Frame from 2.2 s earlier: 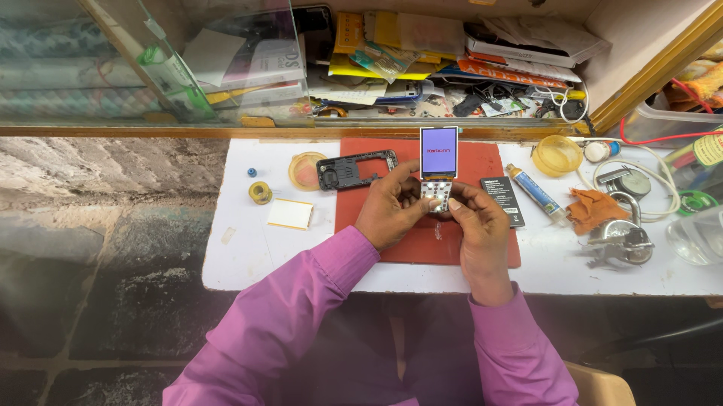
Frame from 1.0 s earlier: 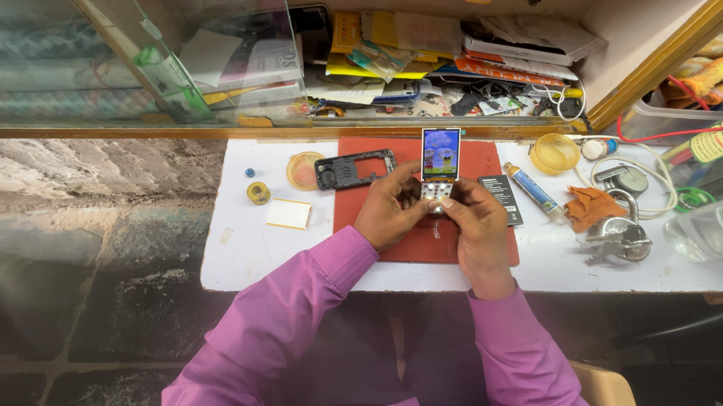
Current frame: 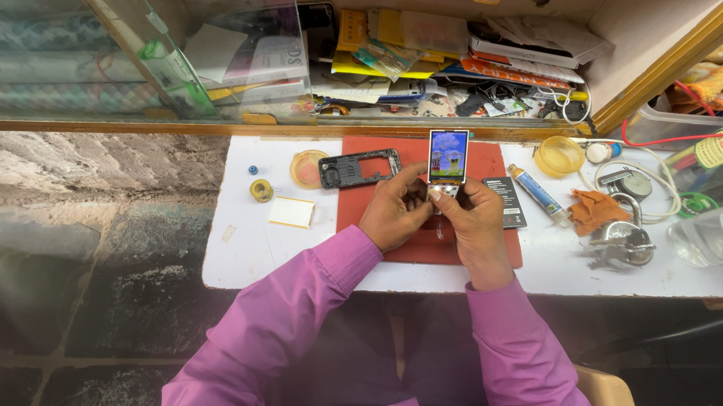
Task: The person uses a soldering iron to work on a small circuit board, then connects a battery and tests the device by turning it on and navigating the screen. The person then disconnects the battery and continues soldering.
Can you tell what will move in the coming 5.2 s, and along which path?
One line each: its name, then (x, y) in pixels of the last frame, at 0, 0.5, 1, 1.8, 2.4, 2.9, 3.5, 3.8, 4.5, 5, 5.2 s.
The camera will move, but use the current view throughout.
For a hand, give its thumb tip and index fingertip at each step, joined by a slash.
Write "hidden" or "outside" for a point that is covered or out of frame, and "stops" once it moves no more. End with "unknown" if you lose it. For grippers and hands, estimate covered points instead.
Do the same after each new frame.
phone circuit board with screen: (446, 176) (444, 175) (441, 173) (440, 172) (443, 175) (440, 171) (442, 174) (444, 177) (444, 181) (433, 168) (433, 168)
right hand: (435, 194)/(435, 184) (438, 196)/(438, 181) (449, 199)/(449, 179) (452, 199)/(455, 181) (443, 195)/(444, 183) (451, 199)/(453, 181) (446, 201)/(445, 183) (439, 197)/(439, 183) (433, 196)/(434, 186) (428, 214)/(436, 181) (425, 212)/(433, 180)

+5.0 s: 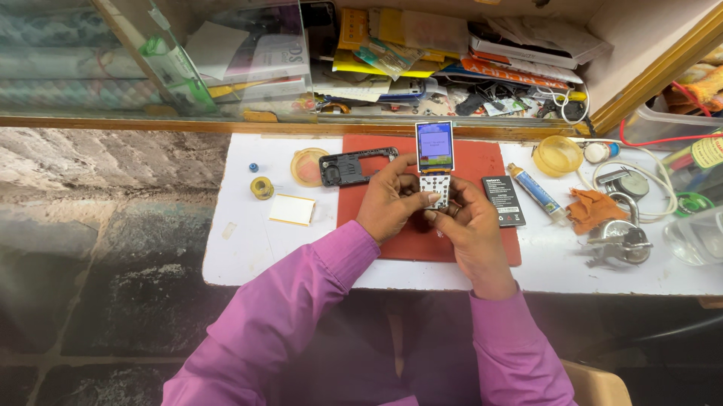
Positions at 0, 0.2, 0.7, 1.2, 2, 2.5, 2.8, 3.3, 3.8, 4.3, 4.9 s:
right hand: (430, 213)/(437, 180) (427, 211)/(435, 179) (427, 208)/(433, 184) (428, 210)/(434, 187) (448, 197)/(446, 185) stops

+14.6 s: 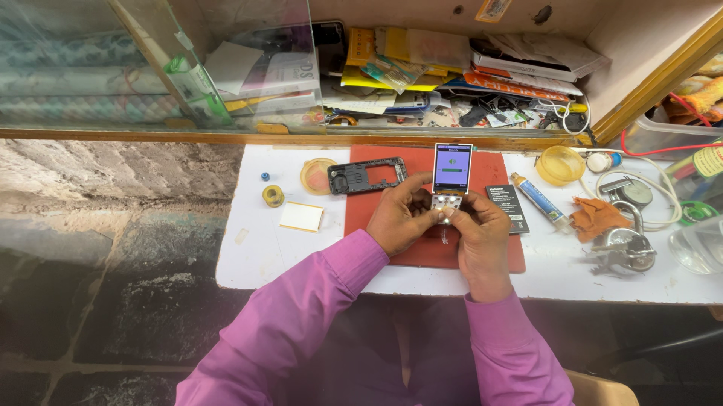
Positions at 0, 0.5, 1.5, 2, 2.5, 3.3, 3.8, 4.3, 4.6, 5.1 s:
phone circuit board with screen: (450, 187) (451, 187) (450, 188) (451, 188) (451, 189) (446, 184) (446, 183) (450, 187) (455, 192) (458, 213)
right hand: (448, 209)/(449, 196) (452, 209)/(449, 195) (451, 205)/(450, 195) (452, 205)/(450, 196) (451, 205)/(450, 196) (461, 208)/(457, 193) (458, 209)/(460, 192) (450, 207)/(455, 188) (453, 208)/(456, 191) (474, 232)/(474, 211)

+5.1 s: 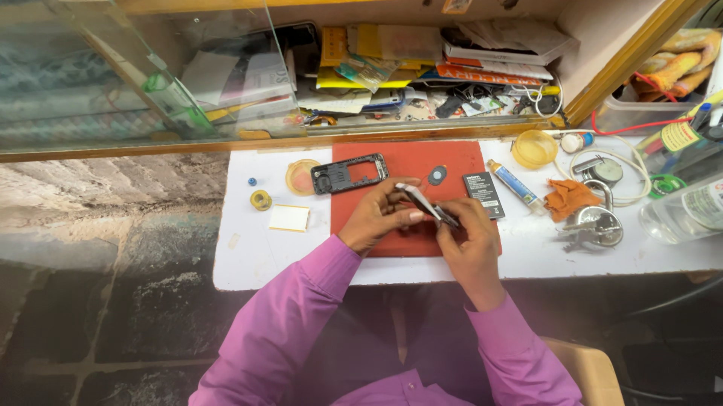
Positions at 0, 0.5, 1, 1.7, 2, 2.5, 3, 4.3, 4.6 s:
phone circuit board with screen: (429, 206) (416, 225) (411, 230) (409, 231) (408, 231) (408, 230) (408, 230) (413, 226) (414, 225)
gray and white phone battery: (446, 217) (429, 224) (425, 227) (424, 227) (425, 226) (436, 225) (465, 168) stops
small oval wired speaker: (437, 175) (437, 175) (401, 180) (362, 185) (358, 180) (363, 185) (367, 186) (392, 188) (394, 187)
left hand: (415, 217)/(418, 184) (410, 246)/(405, 187) (391, 243)/(382, 194) (378, 223)/(373, 208) (378, 224)/(375, 209) (374, 214)/(375, 210) (376, 209)/(376, 199) (377, 221)/(382, 216) (399, 240)/(388, 224)
right hand: (443, 224)/(441, 205) (437, 234)/(430, 220) (434, 242)/(427, 224) (424, 242)/(430, 215) (425, 241)/(432, 216) (443, 234)/(447, 211) (471, 171)/(474, 162) (427, 235)/(427, 202) (427, 235)/(426, 202)

